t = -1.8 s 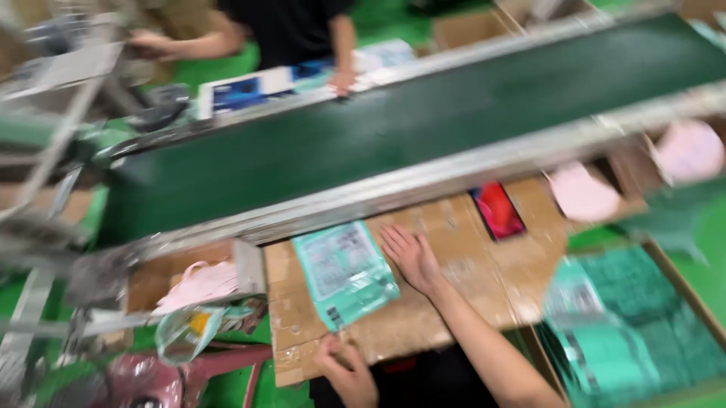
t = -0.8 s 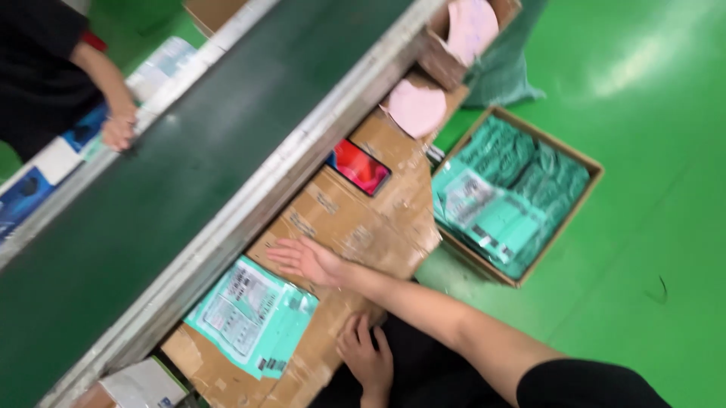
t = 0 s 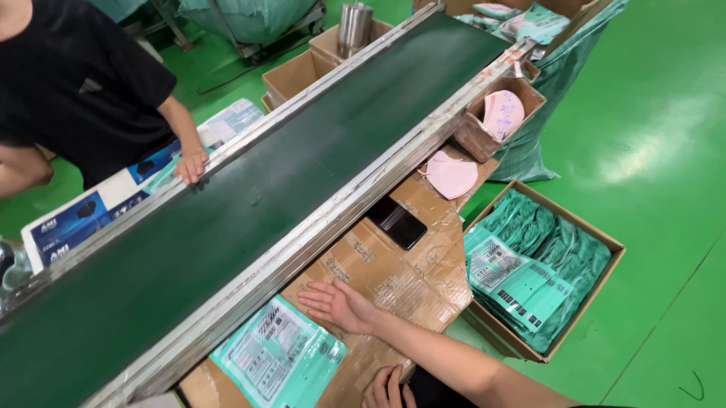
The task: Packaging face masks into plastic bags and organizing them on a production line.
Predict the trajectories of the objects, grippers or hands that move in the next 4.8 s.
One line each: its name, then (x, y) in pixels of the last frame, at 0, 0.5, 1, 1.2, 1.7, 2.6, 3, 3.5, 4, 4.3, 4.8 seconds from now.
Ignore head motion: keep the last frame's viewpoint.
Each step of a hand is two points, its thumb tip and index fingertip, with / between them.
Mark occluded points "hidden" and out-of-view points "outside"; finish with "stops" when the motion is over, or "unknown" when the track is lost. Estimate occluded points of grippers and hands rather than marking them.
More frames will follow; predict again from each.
left hand: (405, 386)/(399, 367) (402, 387)/(393, 365) (399, 383)/(392, 362) (398, 383)/(392, 361) (399, 382)/(393, 360) (393, 378)/(389, 359) stops

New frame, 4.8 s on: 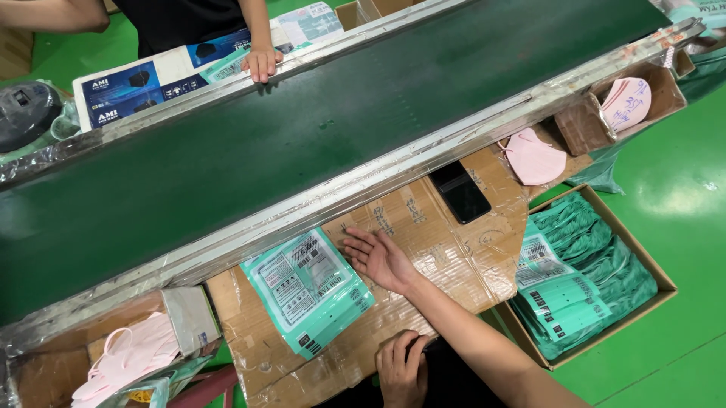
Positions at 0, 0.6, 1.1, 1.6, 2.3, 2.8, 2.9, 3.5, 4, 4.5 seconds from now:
left hand: (421, 354)/(424, 336) (421, 355)/(423, 336) (421, 355)/(423, 337) (423, 355)/(426, 335) (424, 359)/(429, 341) (436, 347)/(439, 340) (438, 346)/(440, 342) (437, 340)/(437, 343) (441, 347)/(440, 342) (441, 348)/(440, 342)
right hand: (379, 228)/(349, 231) (378, 228)/(348, 231) (379, 229)/(350, 230) (399, 190)/(379, 192) (284, 74)/(279, 30) (327, 121)/(322, 117) (326, 122)/(320, 118) (326, 117)/(321, 115) (329, 108)/(323, 89) (331, 108)/(326, 84)

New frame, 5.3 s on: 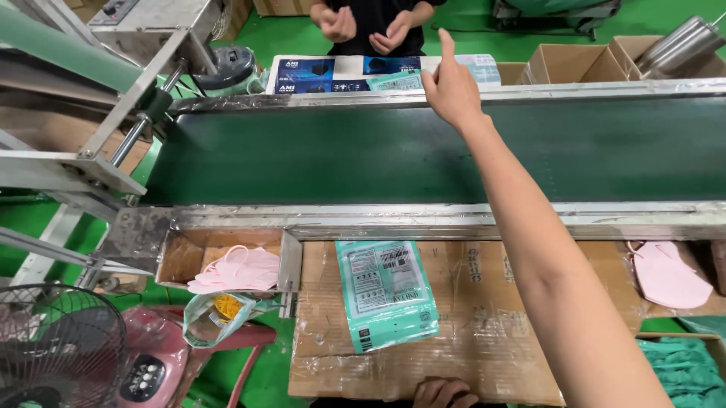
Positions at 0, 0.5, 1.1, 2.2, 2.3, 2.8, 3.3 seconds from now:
right hand: (425, 81)/(445, 35) (624, 109)/(685, 94) (497, 117)/(508, 105) (484, 121)/(486, 117) stops

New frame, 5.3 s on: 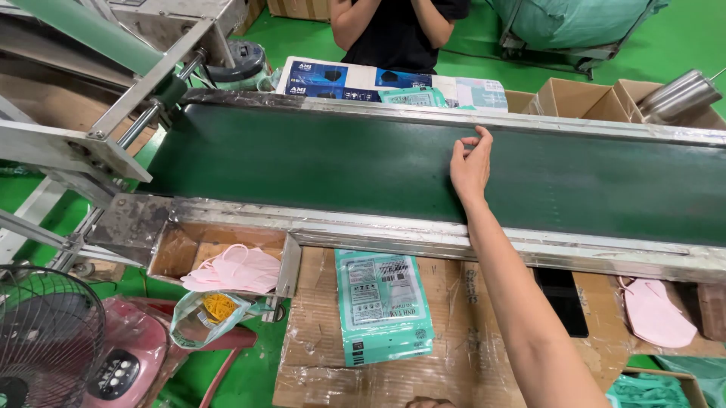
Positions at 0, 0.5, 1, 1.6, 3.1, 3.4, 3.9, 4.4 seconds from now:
right hand: (458, 143)/(477, 127) (460, 140)/(480, 124) (459, 141)/(478, 125) (456, 138)/(463, 129) (436, 202)/(435, 189) (447, 222)/(440, 213) (472, 323)/(482, 301) (227, 303)/(211, 286)

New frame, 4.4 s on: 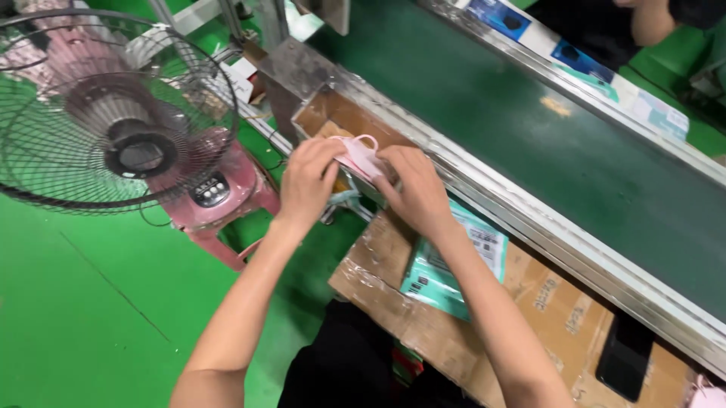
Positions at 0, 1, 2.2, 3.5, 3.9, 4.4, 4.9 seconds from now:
bunch of pink face masks: (358, 158) (355, 157) (366, 154) (375, 145) (385, 157) (372, 152) (369, 158)
left hand: (336, 161)/(340, 150) (327, 149)/(334, 121) (354, 158)/(359, 121) (371, 163)/(368, 125) (367, 155)/(376, 132) (364, 155)/(375, 130) (365, 174)/(377, 146)
right hand: (382, 176)/(383, 154) (371, 181)/(368, 155) (377, 144)/(375, 132) (375, 149)/(379, 125) (447, 171)/(450, 143) (627, 256)/(622, 245) (646, 270)/(633, 263)

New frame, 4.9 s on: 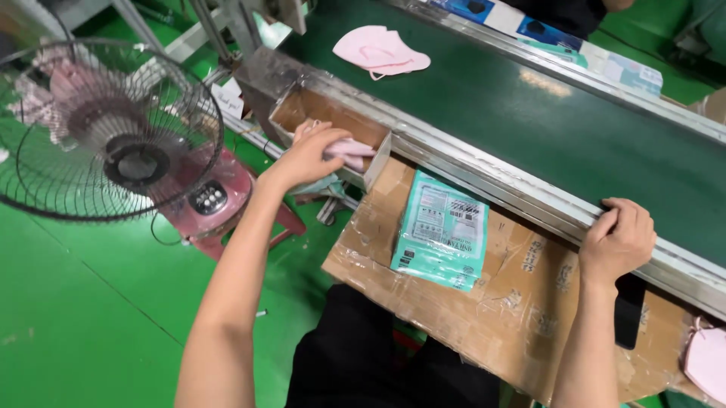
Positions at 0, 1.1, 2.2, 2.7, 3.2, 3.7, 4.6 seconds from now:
stack of folded pink face masks: (379, 52) (379, 52) (379, 52) (379, 52) (379, 52) (492, 103) (554, 333)
left hand: (340, 163)/(347, 136) (382, 266)/(388, 249) (485, 146)/(479, 111) (480, 149)/(479, 120) (479, 150)/(478, 123) (515, 118)/(516, 111) (517, 327)/(526, 299)
right hand: (618, 217)/(605, 212) (623, 226)/(612, 222) (609, 226)/(615, 213) (610, 226)/(614, 212) (609, 225)/(613, 211) (614, 225)/(619, 209) (539, 343)/(565, 319)

